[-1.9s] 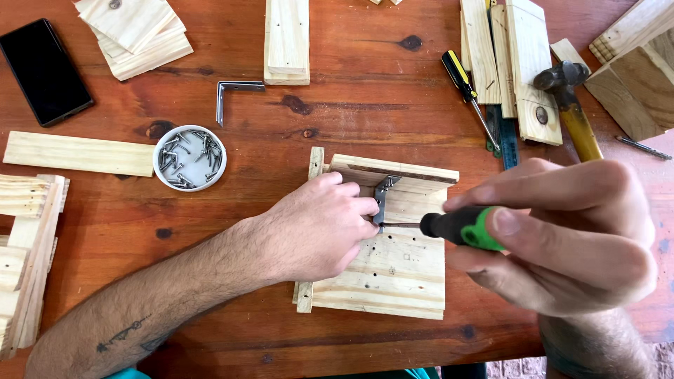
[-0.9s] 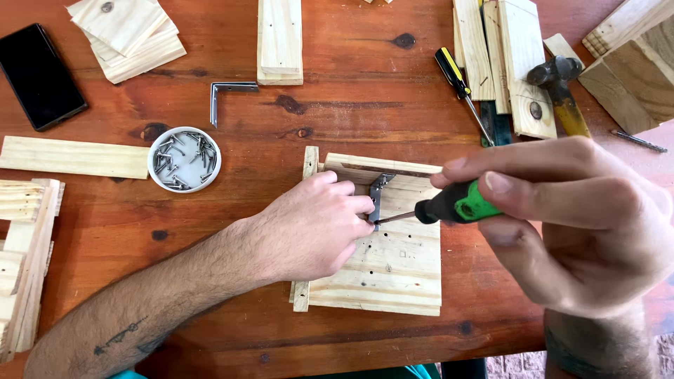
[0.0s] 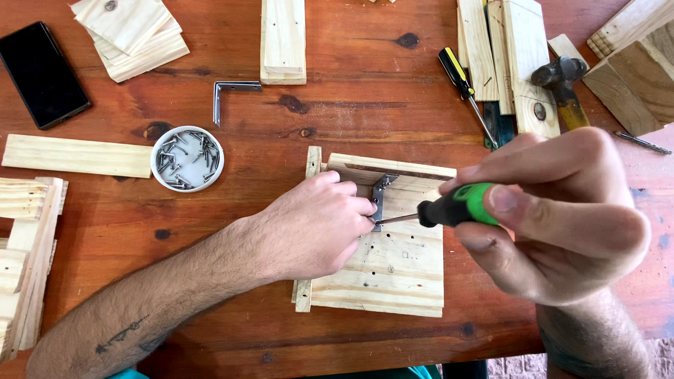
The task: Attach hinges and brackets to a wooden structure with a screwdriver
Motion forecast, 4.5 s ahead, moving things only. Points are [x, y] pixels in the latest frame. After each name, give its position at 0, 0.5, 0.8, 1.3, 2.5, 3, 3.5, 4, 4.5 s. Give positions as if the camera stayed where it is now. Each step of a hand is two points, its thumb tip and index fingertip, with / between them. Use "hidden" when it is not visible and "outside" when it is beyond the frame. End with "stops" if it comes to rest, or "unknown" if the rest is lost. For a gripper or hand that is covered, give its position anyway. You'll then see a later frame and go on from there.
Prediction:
green and black screwdriver: [431, 214] [426, 219] [428, 225] [421, 225] [424, 216] [423, 226] [419, 217] [425, 208] [428, 214]
right hand: [473, 228]/[496, 199] [481, 242]/[488, 209] [463, 254]/[494, 222] [487, 252]/[487, 230] [482, 239]/[493, 216] [428, 241]/[485, 223] [457, 236]/[476, 212] [498, 218]/[489, 195] [471, 233]/[468, 190]

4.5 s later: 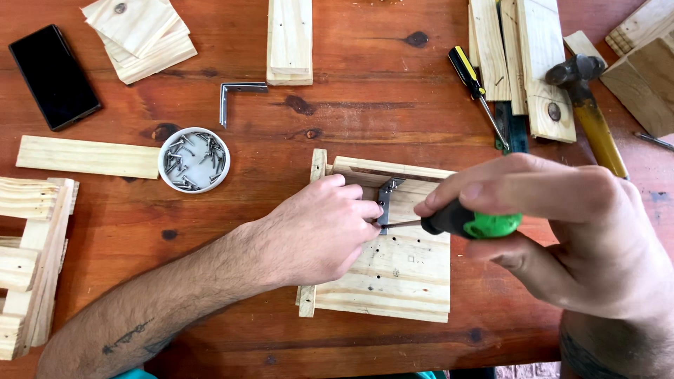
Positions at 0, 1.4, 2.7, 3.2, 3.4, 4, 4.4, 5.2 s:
green and black screwdriver: [435, 221] [440, 216] [436, 213] [432, 227] [435, 219] [438, 210] [445, 212] [428, 237]
right hand: [481, 242]/[477, 198] [461, 234]/[466, 197] [457, 230]/[461, 165] [433, 243]/[452, 201] [427, 224]/[476, 189] [457, 218]/[476, 136] [449, 215]/[485, 176] [409, 239]/[444, 211]

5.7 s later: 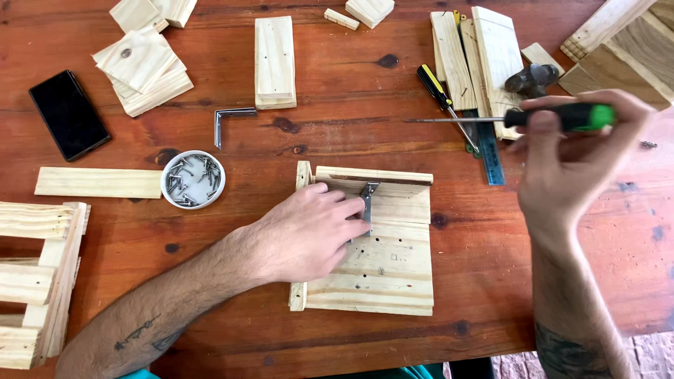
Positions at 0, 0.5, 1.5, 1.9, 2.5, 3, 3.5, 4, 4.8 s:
green and black screwdriver: [513, 118] [422, 143] [394, 143] stops
wooden structure with brackets: [366, 240] [362, 239] [362, 239] [362, 239] [362, 239] [362, 239] [357, 233] [359, 234] [346, 149]
metal L-bracket: [220, 114] [220, 114] [235, 114] [231, 95] [362, 211] [330, 166] [263, 32] [269, 47] [242, 69]
left hand: [346, 243]/[355, 233] [355, 236]/[377, 230] [234, 114]/[235, 112] [236, 96]/[234, 92] [375, 204]/[373, 196] [332, 148]/[335, 151] [260, 40]/[254, 48] [291, 63]/[258, 54] [292, 88]/[265, 69]
right hand: [542, 106]/[587, 107] [432, 159]/[441, 146] [458, 160]/[445, 163] [460, 159]/[446, 162] [410, 241]/[411, 212] [365, 274]/[371, 243] [351, 316]/[333, 267] [362, 313]/[331, 278] [355, 214]/[354, 187]

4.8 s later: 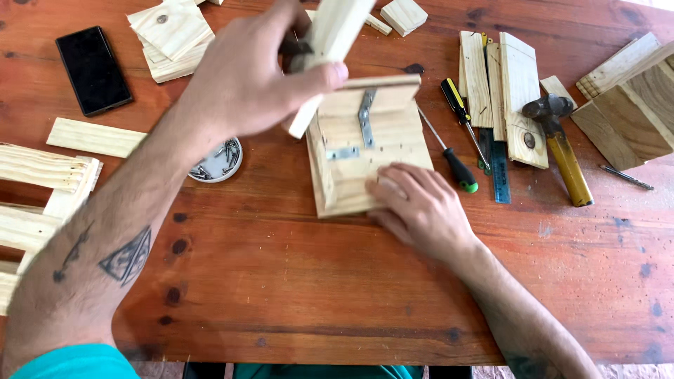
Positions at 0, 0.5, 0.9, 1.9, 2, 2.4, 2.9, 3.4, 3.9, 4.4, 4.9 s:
wooden structure with brackets: [369, 147] [369, 120] stops
metal L-bracket: [299, 48] [339, 240] [310, 229] [369, 255] [370, 252] [362, 262] [338, 257] [354, 253] [359, 223] stops
short plank with drilled holes: [330, 47] [365, 239] [358, 237] [349, 248] [351, 247] [351, 251] [349, 253] [347, 254] [352, 242] stops
left hand: [341, 76]/[311, 55] [348, 269]/[342, 231] [344, 233]/[337, 222] [356, 236]/[357, 235] [343, 218]/[347, 225] [338, 276]/[344, 235] [319, 251]/[342, 234] [346, 242]/[341, 198] [326, 268]/[338, 231] [330, 260]/[347, 247] [333, 258]/[345, 248]
right hand: [368, 212]/[371, 185] [400, 213]/[390, 195] [374, 257]/[373, 217] [374, 263]/[370, 250] [379, 263]/[383, 253] [364, 280]/[364, 259] [374, 258]/[359, 253] [364, 268]/[362, 263] [363, 259]/[363, 247] [370, 247]/[365, 241] [370, 247]/[363, 240]

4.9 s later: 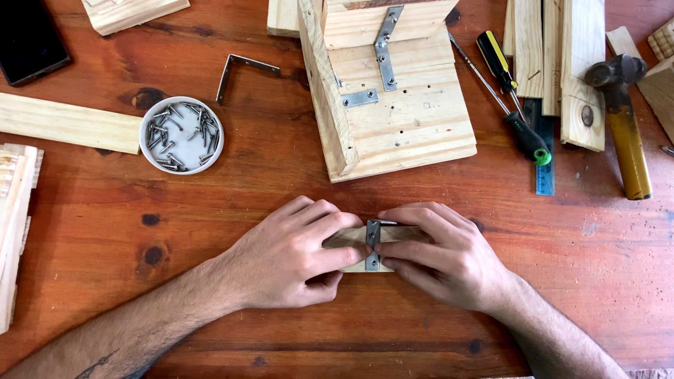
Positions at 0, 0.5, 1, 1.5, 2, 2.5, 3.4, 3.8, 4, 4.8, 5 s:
metal L-bracket: [373, 226] [391, 231] [402, 243] [403, 241] [391, 247] [385, 242] [383, 243] [412, 239] [429, 238] [390, 257] [389, 259]
short plank with drilled holes: [371, 249] [374, 270] [380, 275] [386, 268] [382, 266] [380, 266] [381, 267] [382, 301] [373, 303] [389, 279] [390, 278]
left hand: [341, 268]/[356, 257] [362, 305]/[364, 272] [364, 338]/[373, 308] [349, 291]/[355, 289] [346, 285]/[351, 282] [348, 284]/[369, 280] [350, 286]/[372, 280] [340, 314]/[360, 313] [368, 306]/[389, 306] [372, 305]/[362, 258] [369, 287]/[371, 289]
right hand: [387, 257]/[379, 248] [403, 241]/[393, 230] [404, 243]/[408, 230] [406, 237]/[397, 220] [395, 241]/[400, 238] [390, 238]/[396, 234] [392, 245]/[381, 228] [422, 229]/[413, 227] [435, 229]/[426, 228] [392, 253]/[385, 244] [392, 258]/[386, 247]

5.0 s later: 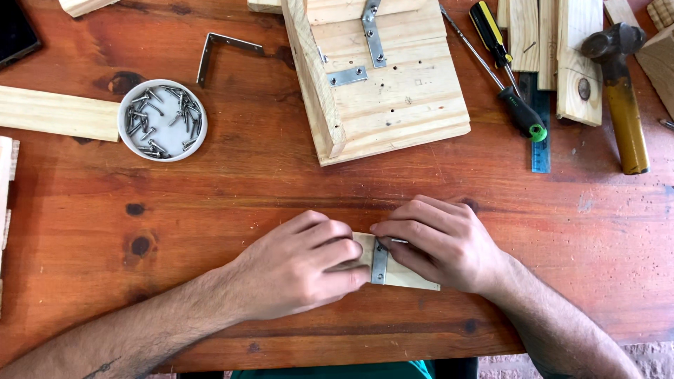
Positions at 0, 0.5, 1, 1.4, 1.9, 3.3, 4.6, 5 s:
metal L-bracket: [381, 242] [380, 241] [379, 239] [378, 239] [379, 238] [365, 228] stops
short plank with drilled holes: [382, 261] [382, 261] [382, 260] [382, 260] [382, 259] [367, 248] stops
left hand: [362, 271]/[364, 272] [363, 272]/[370, 276] [365, 273]/[367, 276] [366, 273]/[369, 276] [364, 274]/[369, 278] [324, 235]/[344, 227] stops
right hand: [385, 240]/[379, 229] [384, 237]/[379, 228] [388, 237]/[375, 226] [388, 238]/[375, 225] [417, 232]/[400, 220] [367, 274]/[392, 237] [363, 273]/[396, 243] [365, 273]/[399, 244]

